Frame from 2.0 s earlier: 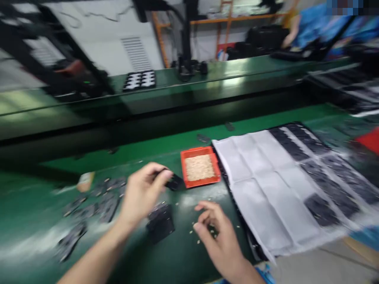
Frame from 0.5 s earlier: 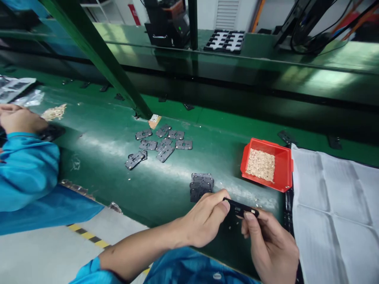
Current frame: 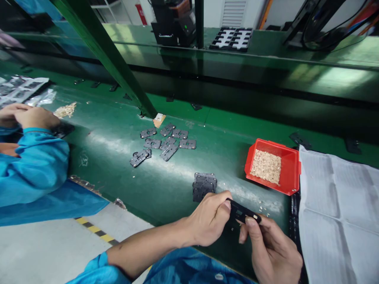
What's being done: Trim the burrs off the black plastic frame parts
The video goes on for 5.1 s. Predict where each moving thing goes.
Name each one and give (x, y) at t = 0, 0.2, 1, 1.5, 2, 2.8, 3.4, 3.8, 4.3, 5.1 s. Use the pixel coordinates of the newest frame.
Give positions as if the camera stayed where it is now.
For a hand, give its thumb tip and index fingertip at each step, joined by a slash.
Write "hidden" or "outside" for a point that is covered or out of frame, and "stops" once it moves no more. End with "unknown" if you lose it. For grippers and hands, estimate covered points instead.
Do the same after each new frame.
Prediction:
black plastic frame part: (242, 213) (243, 213) (247, 217) (246, 218) (250, 218) (257, 218) (260, 221) (262, 224) (261, 222) (277, 212)
left hand: (231, 202)/(225, 214) (233, 203)/(225, 215) (235, 201)/(228, 217) (233, 202)/(227, 217) (239, 204)/(233, 219) (246, 203)/(239, 220) (246, 212)/(243, 227) (247, 217)/(247, 232) (245, 211)/(246, 227) (267, 207)/(263, 217)
right hand: (248, 221)/(245, 226) (250, 220)/(247, 225) (253, 225)/(249, 228) (249, 230)/(246, 230) (255, 228)/(250, 230) (261, 225)/(258, 224) (277, 233)/(278, 226) (279, 233)/(275, 229) (280, 235)/(276, 234) (288, 221)/(280, 215)

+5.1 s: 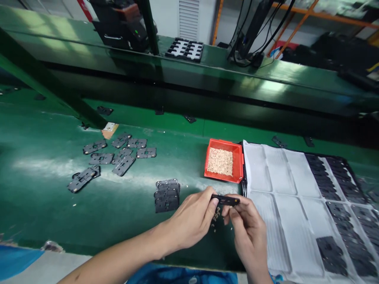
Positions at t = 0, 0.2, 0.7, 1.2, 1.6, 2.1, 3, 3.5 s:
black plastic frame part: (225, 200) (226, 201) (224, 208) (222, 213) (214, 213) (211, 215) (209, 219) (205, 220)
left hand: (217, 198)/(216, 208) (216, 199)/(218, 207) (213, 205)/(212, 218) (213, 212)/(210, 225) (204, 203)/(200, 220) (201, 206)/(199, 222) (199, 206)/(196, 225) (196, 207)/(189, 223)
right hand: (233, 205)/(228, 202) (235, 203)/(229, 199) (235, 206)/(228, 206) (233, 203)/(229, 215) (223, 209)/(221, 216) (220, 211)/(218, 215) (218, 219)/(215, 220) (213, 220)/(209, 217)

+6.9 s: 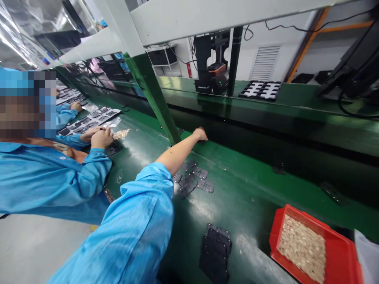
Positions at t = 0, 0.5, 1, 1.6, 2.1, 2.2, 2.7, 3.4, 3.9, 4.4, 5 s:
black plastic frame part: hidden (180, 189) (217, 260) outside outside outside outside outside outside outside outside
black plastic frame part: hidden (171, 191) (166, 200) stops
left hand: (212, 138)/(210, 134) (177, 195)/(175, 187) (217, 270)/(214, 268) outside outside outside outside outside outside outside outside

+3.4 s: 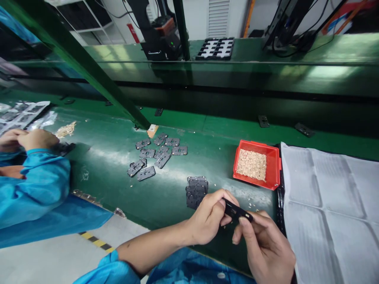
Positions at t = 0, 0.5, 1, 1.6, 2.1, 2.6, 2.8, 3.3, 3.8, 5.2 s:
black plastic frame part: (237, 212) (238, 212) (243, 213) (248, 212) (256, 217) (252, 216) (250, 214) (248, 213) (250, 213) (248, 209)
left hand: (225, 196)/(234, 213) (227, 199)/(234, 211) (235, 206)/(242, 216) (246, 212)/(246, 215) (254, 217)/(249, 223) (249, 215)/(245, 223) (248, 215)/(246, 224) (248, 214)/(243, 222) (248, 210)/(244, 219) (238, 202)/(242, 216)
right hand: (243, 220)/(241, 216) (244, 219)/(243, 217) (249, 218)/(250, 217) (256, 218)/(256, 219) (272, 226)/(273, 223) (269, 224)/(264, 218) (268, 223)/(262, 216) (266, 219)/(260, 216) (268, 221)/(265, 219) (256, 213)/(251, 212)

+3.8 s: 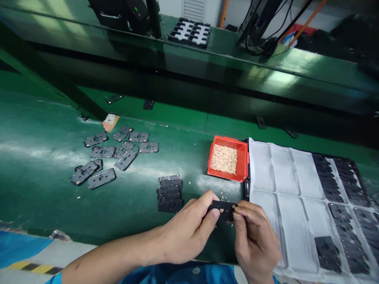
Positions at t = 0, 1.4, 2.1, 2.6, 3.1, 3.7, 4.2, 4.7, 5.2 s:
black plastic frame part: (223, 210) (221, 207) (217, 206) (212, 209) (215, 211) (214, 210) (215, 212) (215, 212) (213, 215)
left hand: (221, 209)/(217, 218) (212, 202)/(215, 214) (209, 197)/(210, 210) (201, 195)/(202, 210) (206, 200)/(208, 217) (205, 203)/(211, 219) (204, 205)/(210, 221) (206, 207)/(212, 223) (201, 213)/(206, 222)
right hand: (238, 214)/(236, 213) (228, 209)/(224, 208) (224, 211)/(220, 197) (219, 217)/(215, 199) (225, 208)/(221, 209) (225, 206)/(218, 205) (224, 209)/(218, 208) (225, 207)/(219, 209) (221, 206)/(217, 212)

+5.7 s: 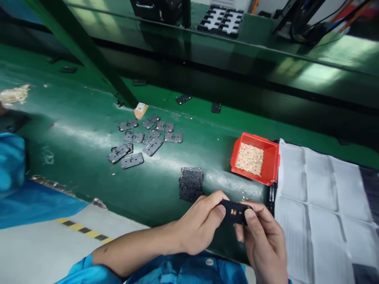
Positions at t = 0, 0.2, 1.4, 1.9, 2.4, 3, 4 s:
stack of black plastic frame parts: (191, 184) (191, 184) (177, 188) (177, 190) (183, 185) (309, 268) outside
left hand: (228, 204)/(226, 218) (221, 198)/(221, 216) (185, 194)/(182, 177) unknown
right hand: (247, 211)/(238, 208) (245, 212)/(236, 210) (188, 192)/(187, 171) (186, 193)/(186, 186) (179, 189)/(183, 180) (318, 277)/(290, 243) outside

